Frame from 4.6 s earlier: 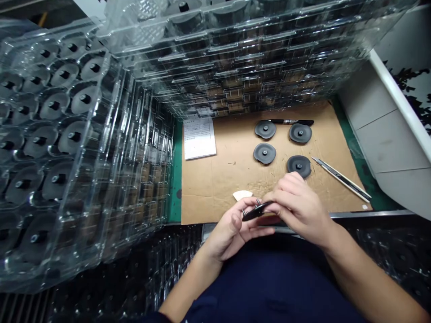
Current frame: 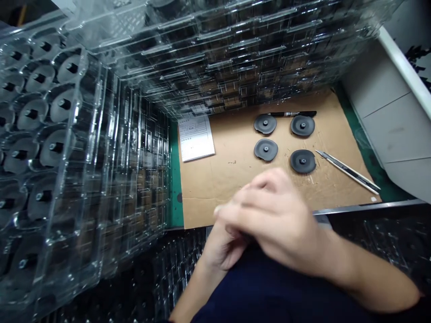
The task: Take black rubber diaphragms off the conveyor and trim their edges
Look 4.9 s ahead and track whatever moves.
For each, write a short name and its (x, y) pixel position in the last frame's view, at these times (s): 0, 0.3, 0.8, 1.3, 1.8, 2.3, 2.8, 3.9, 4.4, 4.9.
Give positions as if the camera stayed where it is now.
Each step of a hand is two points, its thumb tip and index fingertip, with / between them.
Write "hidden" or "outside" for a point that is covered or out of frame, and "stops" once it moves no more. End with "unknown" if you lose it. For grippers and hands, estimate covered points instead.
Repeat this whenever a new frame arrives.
black rubber diaphragm: hidden (239, 198) (239, 191) (230, 193) (237, 191) (242, 203) (235, 192) (233, 208) (239, 207) (235, 202)
white wedge sponge: (218, 211) (266, 175) (262, 193) (234, 205) (230, 208) (275, 191) (263, 189) (219, 189) (249, 219) (240, 181)
right hand: (243, 204)/(225, 205) (265, 175)/(258, 165) (264, 194)/(261, 187) (235, 202)/(220, 198) (243, 206)/(226, 198) (274, 188)/(270, 182) (266, 193)/(261, 182) (235, 204)/(217, 200) (264, 217)/(244, 212) (259, 190)/(240, 181)

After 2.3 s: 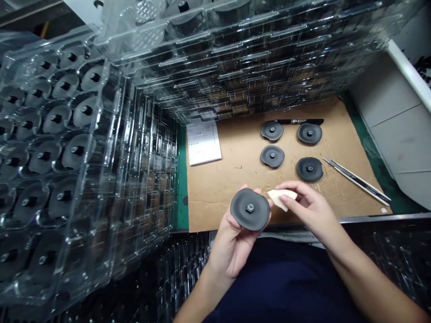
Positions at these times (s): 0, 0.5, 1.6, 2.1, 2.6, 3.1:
black rubber diaphragm: (250, 209) (242, 198) (240, 214) (247, 214) (243, 208) (240, 206)
white wedge sponge: (281, 198) (269, 195) (228, 195) (258, 227) (249, 188) (259, 209)
left hand: (232, 212)/(244, 190) (227, 199)/(239, 185) (245, 215)/(237, 192) (243, 219)/(239, 190) (236, 209)/(233, 187) (241, 212)/(231, 187)
right hand: (281, 195)/(277, 189) (272, 199)/(267, 188) (244, 211)/(226, 206) (273, 225)/(253, 219) (268, 198)/(250, 188) (269, 212)/(253, 207)

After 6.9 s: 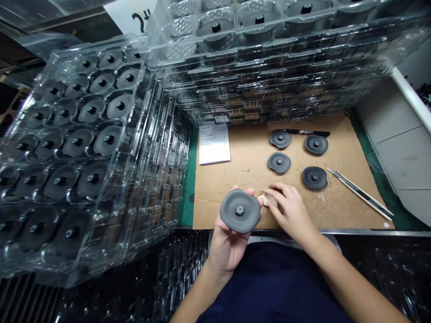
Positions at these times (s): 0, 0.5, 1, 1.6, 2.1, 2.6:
black rubber diaphragm: (240, 211) (259, 229) (275, 251) outside outside outside
left hand: (220, 218)/(234, 192) (261, 253)/(242, 200) (284, 271)/(248, 216) outside/(264, 232) outside/(273, 271) unknown
right hand: (269, 203)/(262, 192) (280, 219)/(270, 210) (308, 251)/(302, 234) outside outside outside

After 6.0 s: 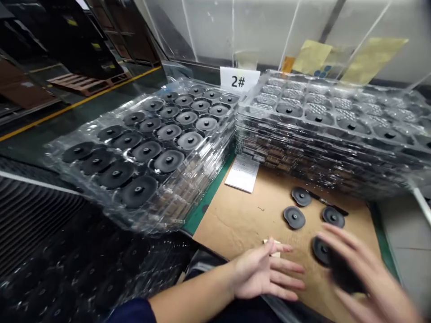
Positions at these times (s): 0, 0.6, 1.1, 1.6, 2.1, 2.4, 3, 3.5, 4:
black rubber diaphragm: hidden (266, 234) (267, 236) (257, 224) (264, 237) (267, 242) (261, 231) (269, 247) (267, 243)
white wedge sponge: (273, 247) hidden hidden hidden hidden hidden hidden (267, 230) (269, 254)
left hand: (274, 240)/(296, 254) (258, 221)/(270, 216) (258, 227)/(271, 224) (249, 226)/(255, 210) (256, 244)/(260, 219) (257, 250)/(262, 223) (255, 226)/(261, 218) (272, 247)/(271, 230) (275, 253)/(271, 226)

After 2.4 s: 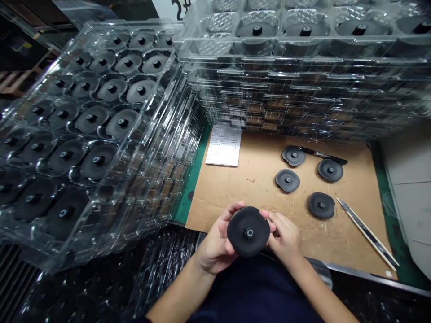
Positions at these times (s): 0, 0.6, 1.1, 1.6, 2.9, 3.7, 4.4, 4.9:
black rubber diaphragm: (249, 231) (246, 212) (255, 231) (251, 230) hidden (250, 218) (257, 233) (256, 240)
white wedge sponge: hidden hidden (250, 216) (252, 247) (261, 202) (243, 213) (257, 214) (280, 229)
left hand: (235, 249)/(243, 207) (236, 213)/(246, 195) (256, 235)/(258, 208) (259, 244)/(255, 206) unknown
right hand: (266, 224)/(260, 215) (270, 222)/(263, 214) (263, 230)/(246, 222) (265, 248)/(247, 234) (278, 215)/(261, 207) (268, 231)/(254, 213) (282, 225)/(262, 215) (285, 227)/(276, 219)

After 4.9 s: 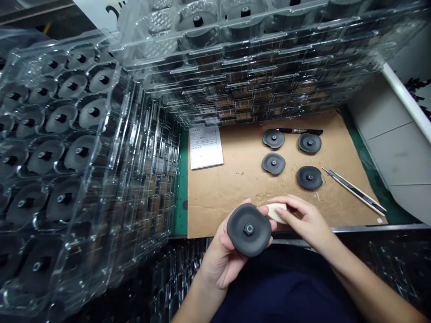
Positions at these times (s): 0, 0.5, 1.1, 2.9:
black rubber diaphragm: (249, 230) (245, 240) (245, 229) (242, 218)
white wedge sponge: (276, 212) (234, 218) (258, 199) (256, 186)
left hand: (229, 237)/(249, 203) (236, 232)/(250, 208) (230, 238)/(243, 200) (222, 228)/(241, 195)
right hand: (279, 209)/(270, 203) (258, 222)/(239, 217) (262, 208)/(246, 198) (262, 187)/(250, 184)

